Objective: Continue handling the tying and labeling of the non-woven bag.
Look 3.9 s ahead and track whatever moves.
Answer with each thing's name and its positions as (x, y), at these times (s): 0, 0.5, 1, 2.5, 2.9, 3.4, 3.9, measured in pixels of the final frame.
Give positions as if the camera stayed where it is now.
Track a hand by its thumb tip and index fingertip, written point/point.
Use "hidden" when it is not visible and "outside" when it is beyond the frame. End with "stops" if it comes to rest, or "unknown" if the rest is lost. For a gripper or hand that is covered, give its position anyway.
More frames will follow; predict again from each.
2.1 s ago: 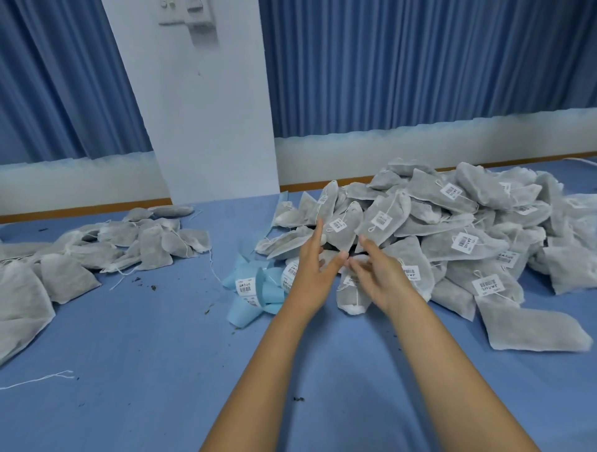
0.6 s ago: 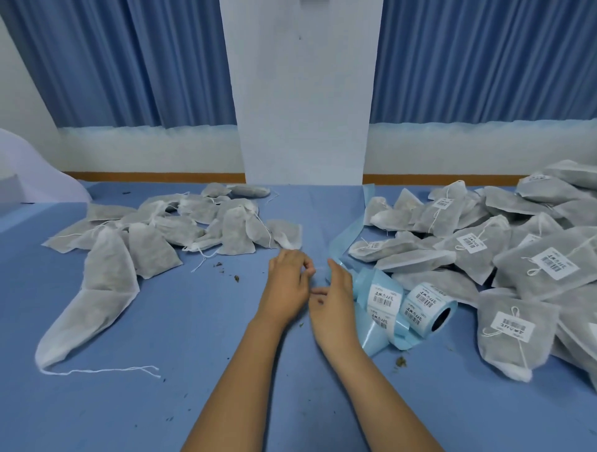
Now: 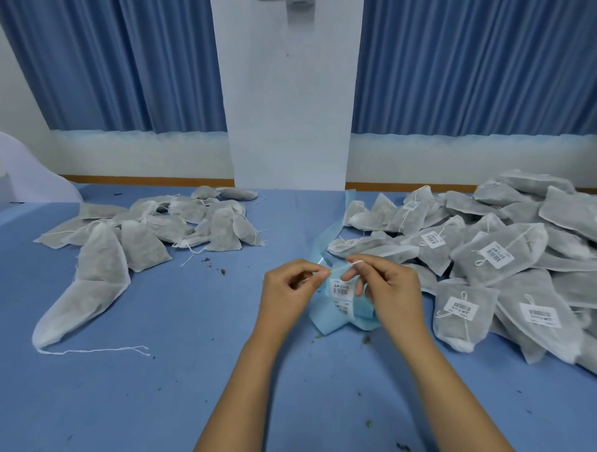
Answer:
white non-woven drawstring bag: hidden hidden (318, 309) (327, 317) (328, 323) (324, 323) (313, 307)
left hand: (328, 273)/(330, 276) (326, 286)/(329, 292) (327, 276)/(331, 284) (336, 282)/(337, 291) (330, 283)/(339, 293) (330, 281)/(328, 286) (285, 266)/(284, 232)
right hand: (356, 262)/(342, 260) (330, 293)/(323, 279) (352, 269)/(353, 273) (340, 277)/(340, 284) (337, 279)/(340, 282) (364, 272)/(362, 278) (332, 285)/(330, 290)

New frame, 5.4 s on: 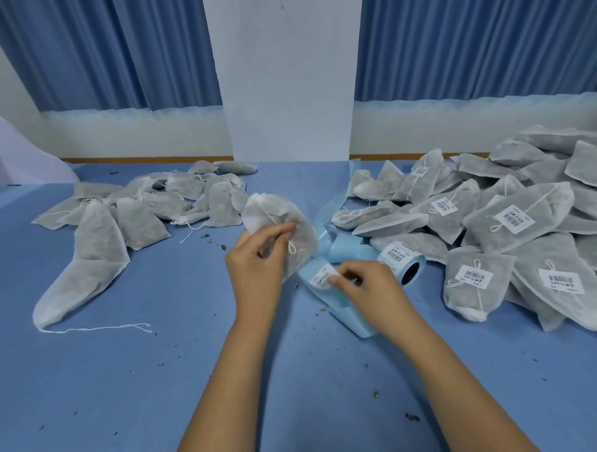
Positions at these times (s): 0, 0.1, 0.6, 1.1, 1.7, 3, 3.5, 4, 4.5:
white non-woven drawstring bag: (282, 229) (296, 230) (324, 240) (287, 240) (318, 246) (326, 253) (334, 263) (339, 257) (402, 254)
label roll with blue backing strip: (401, 262) (403, 259) (406, 255) (412, 252) stops
white barcode label: (324, 277) (333, 265) (340, 260) (304, 235) hidden (335, 263) (340, 259) (343, 258) (408, 243)
white barcode label: hidden (344, 280) (350, 276) (345, 276) (354, 296) stops
left hand: (285, 235)/(291, 222) (298, 243)/(309, 231) (335, 263)/(336, 247) (289, 238)/(298, 238) (328, 256)/(329, 247) (342, 265)/(345, 232) (349, 275)/(351, 235) (333, 253)/(351, 236) (402, 235)/(415, 215)
right hand: (328, 277)/(334, 288) (337, 262)/(341, 276) (346, 262)/(341, 254) (343, 267)/(347, 264) (355, 235)/(344, 270) (337, 258)/(342, 264) (340, 257)/(350, 263) (347, 253)/(362, 242) (431, 228)/(420, 251)

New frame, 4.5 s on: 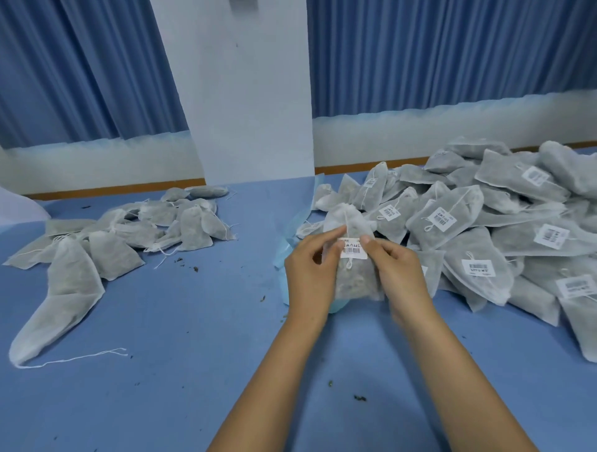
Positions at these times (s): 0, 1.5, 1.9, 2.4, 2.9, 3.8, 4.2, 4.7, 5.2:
white non-woven drawstring bag: (354, 258) (420, 236) stops
white non-woven drawstring bag: (215, 226) (215, 226) (222, 228) (245, 260) (272, 303) (258, 315) (256, 318) (260, 314) (268, 324)
white barcode label: (353, 249) (415, 231) stops
left hand: (340, 243)/(347, 225) (213, 237)/(210, 222) (213, 234)/(219, 234) (230, 254)/(229, 262) (234, 241)/(248, 235) (272, 251)/(281, 249) (299, 282)/(299, 282) (284, 262)/(289, 265) (285, 262)/(292, 271)
right hand: (363, 235)/(359, 255) (255, 278)/(248, 283) (255, 279)/(249, 284) (256, 275)/(261, 236) (302, 264)/(302, 279) (309, 261)/(301, 263) (303, 259)/(299, 260) (288, 271)/(284, 276) (291, 266)/(292, 269)

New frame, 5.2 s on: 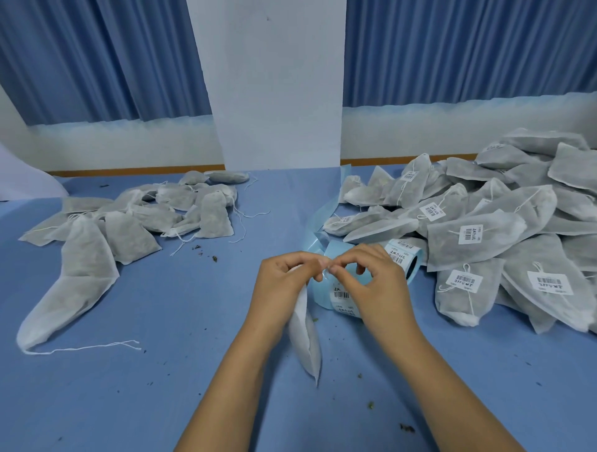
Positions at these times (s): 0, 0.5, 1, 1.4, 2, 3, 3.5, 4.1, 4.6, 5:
white non-woven drawstring bag: (304, 334) (304, 329) (289, 323) (293, 321) (298, 289) (296, 252) (329, 265) (284, 264) (324, 249) (299, 257)
white barcode label: (341, 294) (341, 294) (341, 294) (341, 294) hidden (332, 290) (338, 281) (291, 251) (318, 262) (343, 272)
left hand: (322, 260)/(329, 271) (324, 259)/(333, 265) (312, 252)/(318, 258) (310, 282)/(311, 278) (280, 241)/(284, 248) (288, 259)/(304, 252) (340, 278)/(344, 269) (274, 254)/(285, 251) (321, 257)/(322, 253) (289, 241)/(295, 228)
right hand: (329, 265)/(330, 269) (331, 262)/(334, 268) (371, 245)/(368, 252) (378, 238)/(377, 242) (306, 294)/(306, 295) (342, 300)/(345, 302) (340, 276)/(335, 282) (350, 277)/(354, 275) (340, 248)/(325, 272) (352, 268)/(358, 287)

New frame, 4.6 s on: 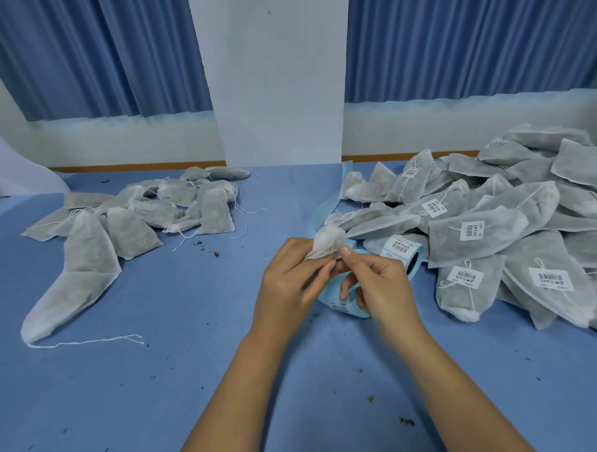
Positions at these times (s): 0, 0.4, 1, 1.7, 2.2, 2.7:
white non-woven drawstring bag: (326, 244) (300, 253) (326, 268) (343, 262) (432, 268) (388, 178)
white barcode label: (320, 257) (345, 267) (328, 261) (349, 247) (447, 249) hidden
left hand: (323, 252)/(324, 249) (290, 237)/(297, 224) (321, 263)/(338, 239) (351, 246)/(329, 198) (432, 244)/(421, 238) (422, 211)/(403, 206)
right hand: (342, 244)/(327, 268) (353, 263)/(360, 282) (331, 260)/(332, 274) (350, 249)/(351, 247) (447, 282)/(440, 281) (443, 240)/(439, 237)

